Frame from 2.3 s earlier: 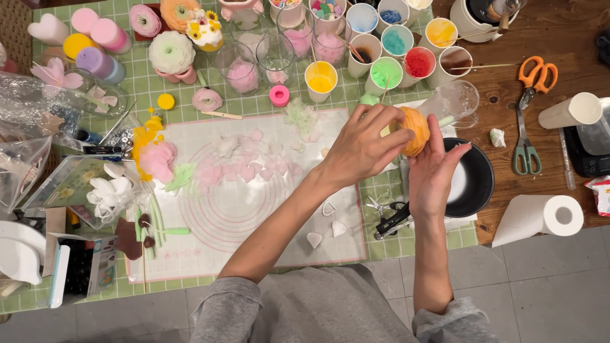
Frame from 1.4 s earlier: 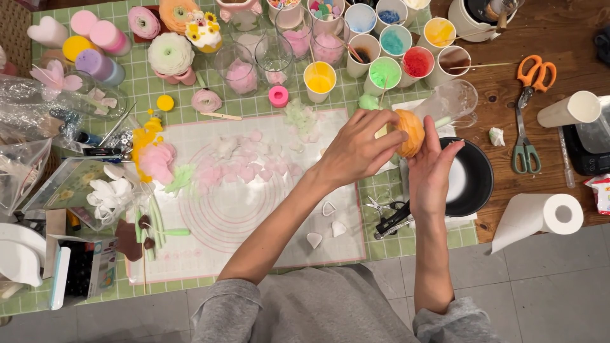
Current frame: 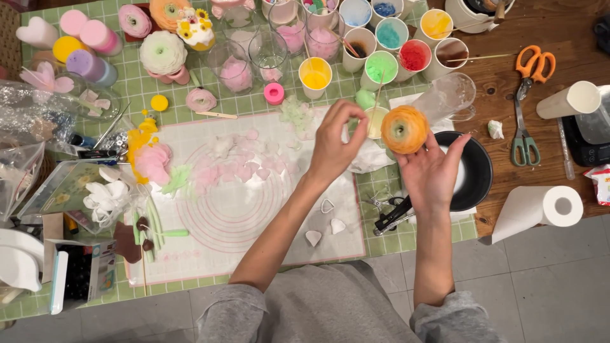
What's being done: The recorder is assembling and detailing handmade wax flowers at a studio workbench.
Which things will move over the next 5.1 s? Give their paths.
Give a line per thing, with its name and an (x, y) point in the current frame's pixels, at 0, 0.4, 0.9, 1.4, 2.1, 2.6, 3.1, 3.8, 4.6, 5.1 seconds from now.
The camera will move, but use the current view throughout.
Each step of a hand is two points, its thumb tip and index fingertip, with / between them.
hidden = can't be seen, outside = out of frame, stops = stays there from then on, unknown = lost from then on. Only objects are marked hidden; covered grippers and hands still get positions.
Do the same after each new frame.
orange wax flower with pale green center: (404, 130) (393, 135) (390, 133) (395, 128) (415, 131) (403, 137) (318, 154) (127, 160) (48, 62) (79, 53)
left hand: (369, 124)/(365, 119) (366, 187)/(366, 175) (360, 137)/(357, 132) (399, 152)/(403, 141) (364, 159)/(358, 164) (356, 195)/(362, 166) (310, 189)/(317, 117) (161, 173)/(168, 125) (117, 84)/(73, 47) (132, 65)/(88, 49)
right hand: (471, 137)/(413, 115) (444, 128)/(390, 117) (450, 131)/(393, 116) (446, 136)/(394, 119) (467, 136)/(413, 114) (453, 136)/(402, 118) (375, 131)/(321, 128) (191, 111)/(161, 141) (186, 86)/(164, 103) (264, 125)/(250, 134)

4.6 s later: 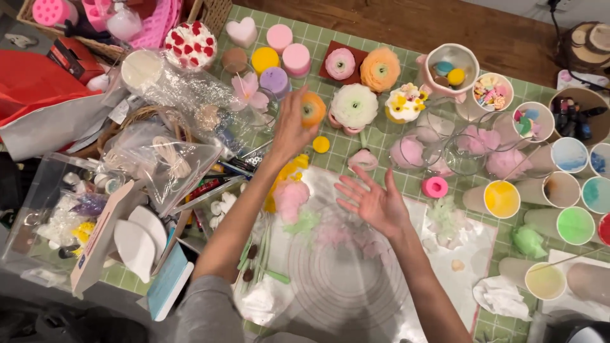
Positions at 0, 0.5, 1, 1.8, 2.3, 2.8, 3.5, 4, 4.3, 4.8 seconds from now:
orange wax flower with pale green center: (310, 109) (310, 99) (318, 99) (287, 39) stops
left hand: (317, 129)/(309, 88) (320, 108)/(300, 84) (313, 111)/(318, 83) (305, 120)/(327, 96) (296, 124)/(307, 100) (317, 272)/(323, 277) (467, 306)/(473, 299) (432, 277)/(438, 274) (435, 278)/(440, 276) (445, 289)/(451, 287)
right hand: (391, 167)/(351, 166) (432, 228)/(401, 223) (434, 225)/(405, 219) (430, 231)/(402, 223) (440, 269)/(428, 254) outside (458, 286)/(454, 282) (495, 296)/(494, 288) (498, 300)/(498, 300) (503, 301)/(508, 298)

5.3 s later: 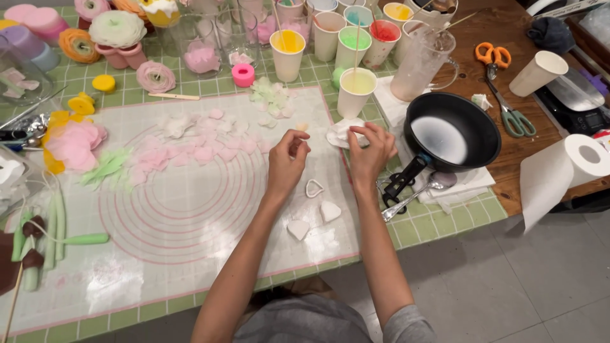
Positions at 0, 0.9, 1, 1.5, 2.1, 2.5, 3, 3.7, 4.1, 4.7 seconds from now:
black saucepan with white wax: (451, 132) (451, 132) (451, 132) (516, 66) outside outside outside outside outside outside
small glass cup with wooden handle: (441, 4) hidden hidden hidden outside outside outside outside outside outside
left hand: (303, 144)/(307, 138) (384, 99)/(380, 99) (401, 89)/(397, 90) (439, 101)/(432, 101) outside outside outside/(463, 4) outside outside (499, 26)/(487, 39)
right hand: (350, 133)/(353, 129) (412, 163)/(392, 168) (430, 157)/(405, 156) (588, 134)/(578, 165) outside outside (608, 5)/(600, 29) outside/(517, 17) outside/(506, 15) (516, 89)/(494, 102)

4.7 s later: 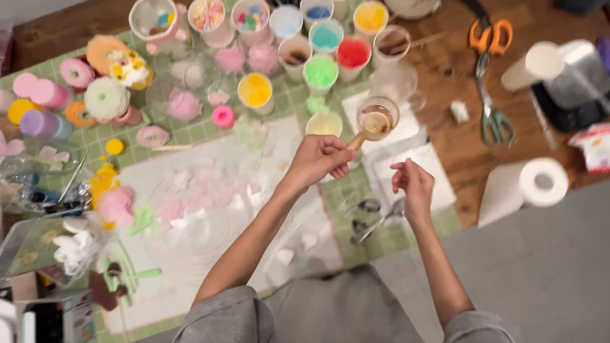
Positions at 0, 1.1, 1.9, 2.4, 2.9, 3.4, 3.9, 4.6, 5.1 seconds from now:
small glass cup with wooden handle: (377, 117) (331, 185) (324, 208) (311, 221) (311, 221) (324, 191) stops
metal spoon: (387, 216) (387, 216) (417, 227) (354, 222) (290, 212) (316, 191) (329, 175) (330, 164) (331, 171)
left hand: (354, 152)/(352, 155) (333, 199)/(333, 197) (318, 205)/(320, 200) (368, 265)/(370, 257) (286, 219)/(286, 212) (314, 189)/(312, 184) (338, 164)/(331, 161) (336, 139)/(330, 138) (343, 145)/(336, 140)
right hand: (410, 161)/(394, 168) (382, 229)/(388, 225) (426, 231)/(415, 224) (378, 226)/(372, 220) (334, 212)/(337, 204) (335, 197)/(340, 189) stops

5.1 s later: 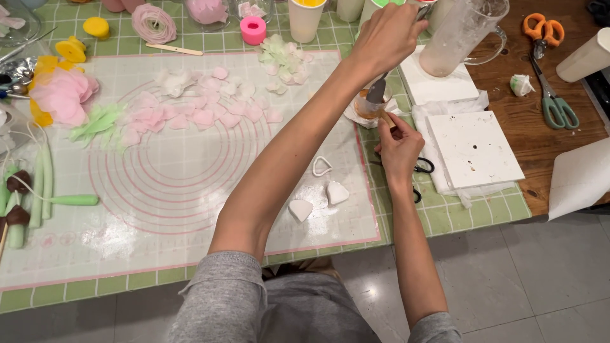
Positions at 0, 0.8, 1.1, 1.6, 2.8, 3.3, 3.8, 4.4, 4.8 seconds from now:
metal spoon: (378, 87) (382, 78) (380, 81) (380, 84) (377, 66) (379, 66) (380, 77) (374, 86) (376, 81)
left hand: (424, 20)/(410, 19) (427, 11)/(423, 2) (426, 16)/(415, 13) (419, 28)/(399, 29) outside/(390, 17) outside/(403, 15) (419, 22)/(406, 22) (416, 30)/(399, 34) outside

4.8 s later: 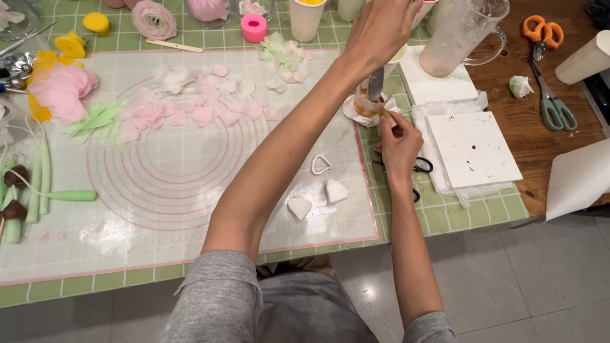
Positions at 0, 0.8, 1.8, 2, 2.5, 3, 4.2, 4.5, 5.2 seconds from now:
left hand: (419, 1)/(411, 1) (421, 15)/(412, 8) (425, 8)/(422, 3) (430, 17)/(429, 7) (416, 33)/(405, 33) (430, 2)/(424, 3) (431, 28)/(416, 26) (435, 24)/(422, 21) (415, 31)/(401, 33)
right hand: (384, 119)/(387, 110) (383, 120)/(387, 111) (380, 120)/(385, 111) (380, 120)/(386, 111) (383, 121)/(385, 112) (397, 114)/(396, 112) (395, 115)/(394, 113) (394, 114)/(392, 114) (383, 119)/(390, 111)

